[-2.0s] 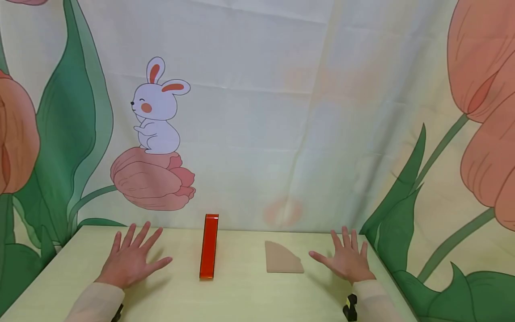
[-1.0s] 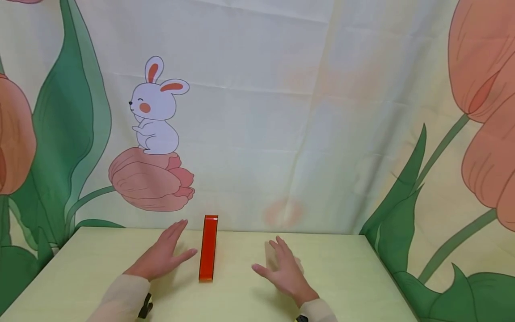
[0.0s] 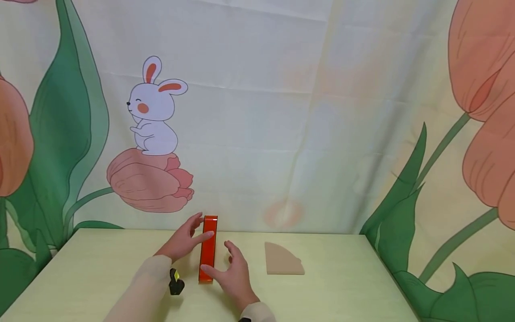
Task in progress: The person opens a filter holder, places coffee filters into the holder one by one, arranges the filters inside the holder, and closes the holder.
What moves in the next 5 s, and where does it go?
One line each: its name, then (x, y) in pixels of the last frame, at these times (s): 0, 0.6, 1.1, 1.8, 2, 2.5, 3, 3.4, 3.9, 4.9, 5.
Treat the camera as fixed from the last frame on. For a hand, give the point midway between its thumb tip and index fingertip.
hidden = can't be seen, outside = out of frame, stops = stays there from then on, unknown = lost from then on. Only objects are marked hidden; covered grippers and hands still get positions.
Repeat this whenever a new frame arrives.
orange filter holder with hinged lid: (208, 250) (208, 249) (208, 249) (211, 249) (211, 250) (212, 254) (214, 259) (217, 270) (217, 290) (215, 296) (215, 296)
left hand: (208, 216) (215, 216) (217, 219) (216, 221) (214, 224) (212, 230) (212, 237) (213, 251) (213, 270) (211, 279) (211, 278)
right hand: (214, 241) (208, 241) (206, 241) (208, 245) (209, 246) (212, 248) (216, 252) (220, 262) (221, 277) (218, 284) (218, 279)

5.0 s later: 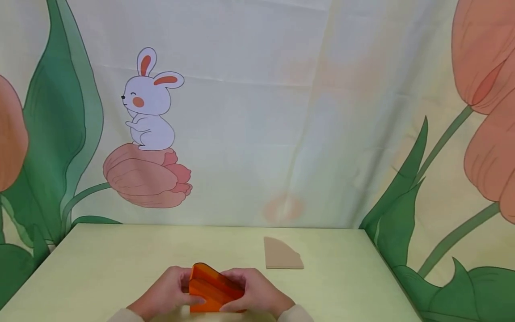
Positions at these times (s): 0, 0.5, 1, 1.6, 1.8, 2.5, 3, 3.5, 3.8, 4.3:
right hand: (217, 274) (195, 257) (202, 256) (231, 249) (241, 250) (262, 255) (266, 259) (265, 256) (268, 230) (272, 236)

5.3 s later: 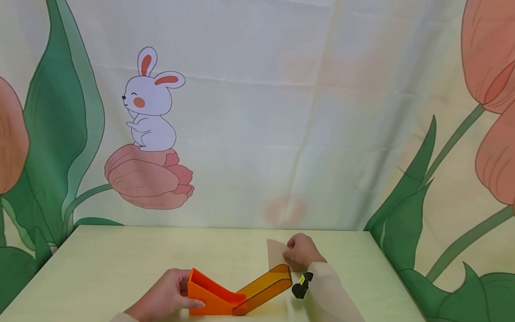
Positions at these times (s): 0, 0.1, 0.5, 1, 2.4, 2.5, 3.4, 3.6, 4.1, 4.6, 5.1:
brown paper coffee filter: (281, 256) (281, 256) (281, 256) (281, 255) (285, 252) (285, 251) (275, 246) (269, 244) (252, 251) (238, 262) (222, 277)
right hand: (277, 241) (277, 241) (277, 241) (276, 240) (278, 236) (278, 234) (270, 231) (265, 230) (252, 235) (240, 244) (226, 257)

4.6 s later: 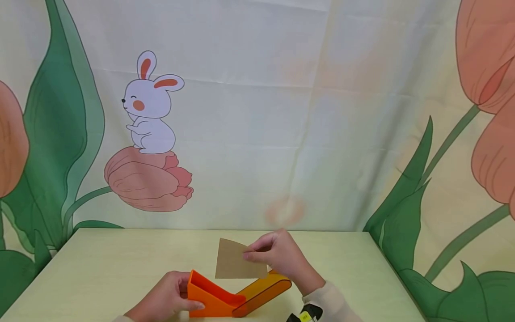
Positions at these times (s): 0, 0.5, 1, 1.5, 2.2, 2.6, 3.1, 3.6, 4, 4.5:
brown paper coffee filter: (237, 262) (221, 277) (210, 284) (210, 288) (209, 292) (210, 291) (211, 291) (211, 291) (213, 291) (217, 293)
right hand: (240, 245) (225, 259) (216, 269) (215, 277) (213, 284) (214, 283) (214, 279) (215, 279) (219, 277) (240, 246)

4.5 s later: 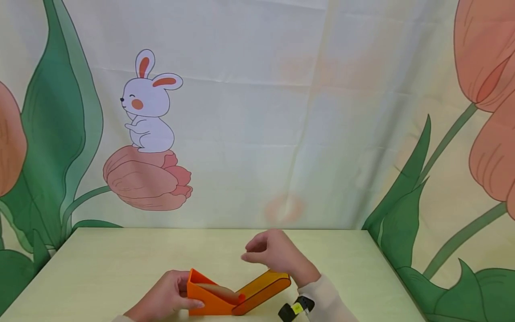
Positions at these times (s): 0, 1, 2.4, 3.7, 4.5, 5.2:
right hand: (239, 245) (275, 238) (275, 240) (275, 243) (276, 242) (275, 231)

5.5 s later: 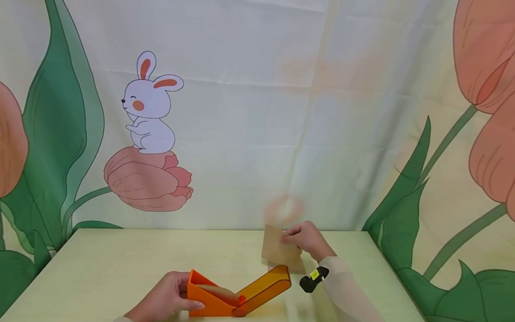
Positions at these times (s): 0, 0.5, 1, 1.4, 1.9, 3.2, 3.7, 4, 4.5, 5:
brown paper coffee filter: (280, 249) (270, 245) (255, 250) (241, 258) (225, 272) (211, 283) (211, 284) (211, 286) stops
right hand: (272, 230) (265, 230) (251, 235) (240, 241) (225, 254) (213, 272) (212, 275) (212, 276) (211, 281) (210, 283)

